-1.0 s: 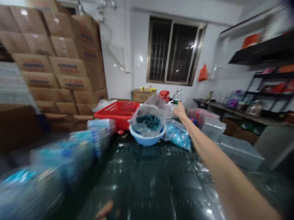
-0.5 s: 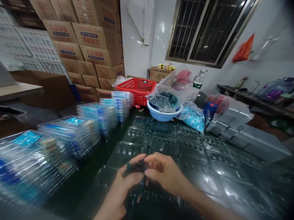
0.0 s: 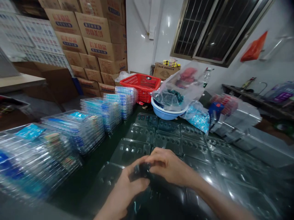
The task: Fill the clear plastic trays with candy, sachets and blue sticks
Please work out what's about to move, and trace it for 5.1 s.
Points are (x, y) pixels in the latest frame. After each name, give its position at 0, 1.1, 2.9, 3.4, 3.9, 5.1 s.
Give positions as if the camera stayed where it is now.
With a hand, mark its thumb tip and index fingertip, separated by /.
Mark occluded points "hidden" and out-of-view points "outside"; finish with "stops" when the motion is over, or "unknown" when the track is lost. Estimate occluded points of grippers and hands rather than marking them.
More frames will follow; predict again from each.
handful of dark teal candies: (138, 177) (136, 187) hidden hidden (123, 171) (126, 186)
left hand: (149, 179)/(147, 158) (143, 166)/(143, 163) unknown
right hand: (152, 169)/(145, 168) (148, 168)/(148, 168) (155, 118)/(154, 117) (154, 119)/(154, 120) (152, 118)/(151, 120) (137, 165)/(135, 162)

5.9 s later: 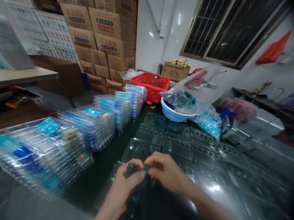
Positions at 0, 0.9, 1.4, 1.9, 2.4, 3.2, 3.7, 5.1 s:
handful of dark teal candies: (136, 189) (137, 192) (135, 191) (131, 194) (137, 186) (120, 180) (129, 190) (128, 183)
dark teal candy: (147, 167) (147, 170) (145, 165) (145, 165) (145, 165) (141, 129) hidden hidden
left hand: (145, 171)/(142, 169) (147, 172)/(145, 170) (143, 167)/(144, 170) (139, 170)/(142, 178) (144, 163)/(149, 167) (126, 157)/(132, 157) (142, 174)/(143, 173) (134, 162)/(132, 167)
right hand: (151, 171)/(145, 169) (150, 169)/(151, 171) (149, 160)/(150, 165) (156, 151)/(152, 152) (148, 169)/(147, 168) (142, 129)/(142, 129) (129, 164)/(125, 162) (136, 158)/(135, 161)

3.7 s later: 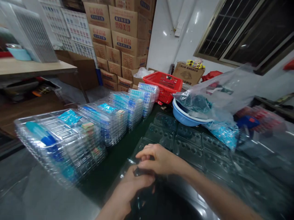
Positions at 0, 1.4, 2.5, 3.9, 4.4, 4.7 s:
handful of dark teal candies: (142, 191) (141, 184) (141, 188) (144, 179) (146, 179) (147, 177)
left hand: (155, 177)/(155, 175) (148, 163)/(145, 167) (149, 162)/(151, 166) (143, 153)/(151, 164) (147, 157)/(151, 158) (147, 155)/(148, 153)
right hand: (142, 164)/(138, 161) (149, 159)/(148, 162) (153, 169)/(149, 163) (150, 164)/(141, 165) (158, 160)/(154, 157) (153, 160)/(151, 158)

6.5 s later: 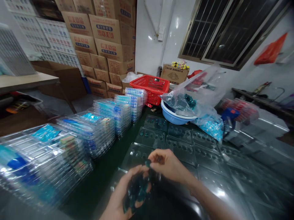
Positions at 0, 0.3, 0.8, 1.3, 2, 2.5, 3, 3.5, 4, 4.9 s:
handful of dark teal candies: (133, 191) (133, 188) (135, 182) (138, 187) (137, 182) (136, 187) (136, 192) (138, 192) (143, 196) (148, 196)
dark teal candy: (148, 163) (154, 132) (152, 135) hidden hidden hidden hidden hidden hidden hidden
dark teal candy: hidden hidden hidden hidden hidden (144, 160) (142, 165) (144, 170) (149, 175) (158, 176)
right hand: (153, 161)/(150, 159) (155, 134)/(154, 132) (152, 136)/(151, 133) (141, 176)/(143, 177) (141, 168)/(142, 167) (146, 162)/(147, 162) (145, 168)/(143, 163) (148, 168)/(147, 167) (152, 177)/(153, 174) (161, 183)/(158, 175)

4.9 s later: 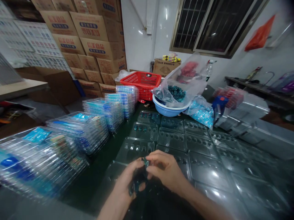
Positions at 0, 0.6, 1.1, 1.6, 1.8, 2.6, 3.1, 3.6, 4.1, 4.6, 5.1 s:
handful of dark teal candies: (138, 180) (130, 180) (118, 170) (108, 171) (111, 173) (136, 156) (132, 158) (134, 164) stops
dark teal candy: (146, 163) (144, 154) (148, 129) hidden hidden hidden hidden hidden hidden hidden hidden
dark teal candy: hidden hidden hidden hidden hidden hidden hidden (148, 159) (148, 169) (149, 164) (152, 138)
left hand: (145, 160)/(149, 163) (139, 158)/(142, 156) (128, 153)/(133, 154) (116, 154)/(123, 152) (118, 154)/(123, 154) (141, 156)/(143, 150) (136, 153)/(136, 145) (138, 159)/(144, 151) (149, 166)/(146, 175) (146, 157)/(147, 167) (136, 151)/(140, 157)
right hand: (149, 168)/(146, 162) (146, 151)/(145, 150) (147, 129)/(149, 130) (146, 141)/(145, 136) (143, 163)/(143, 163) (152, 150)/(150, 148) (142, 174)/(141, 173) (148, 166)/(147, 160) (147, 175)/(150, 171) (151, 171)/(148, 166) (152, 142)/(151, 138)

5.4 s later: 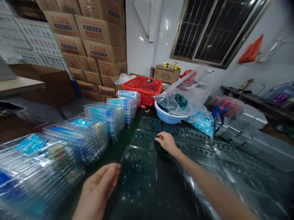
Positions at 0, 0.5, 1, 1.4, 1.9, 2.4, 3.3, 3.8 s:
dark teal candy: hidden hidden (124, 164) (133, 171) (143, 163) (156, 154) (166, 127) hidden
left hand: (116, 169)/(118, 166) (121, 167)/(125, 160) (125, 166)/(123, 166) (132, 170)/(132, 171) (142, 163)/(140, 169) (154, 149)/(153, 153) (124, 166)/(129, 160) (129, 169)/(132, 168)
right hand: (156, 138)/(157, 137) (155, 141)/(156, 137) (137, 165)/(133, 158) (136, 170)/(135, 172) (147, 162)/(151, 172) (159, 154)/(158, 152) (166, 128)/(166, 128) (149, 156)/(145, 153)

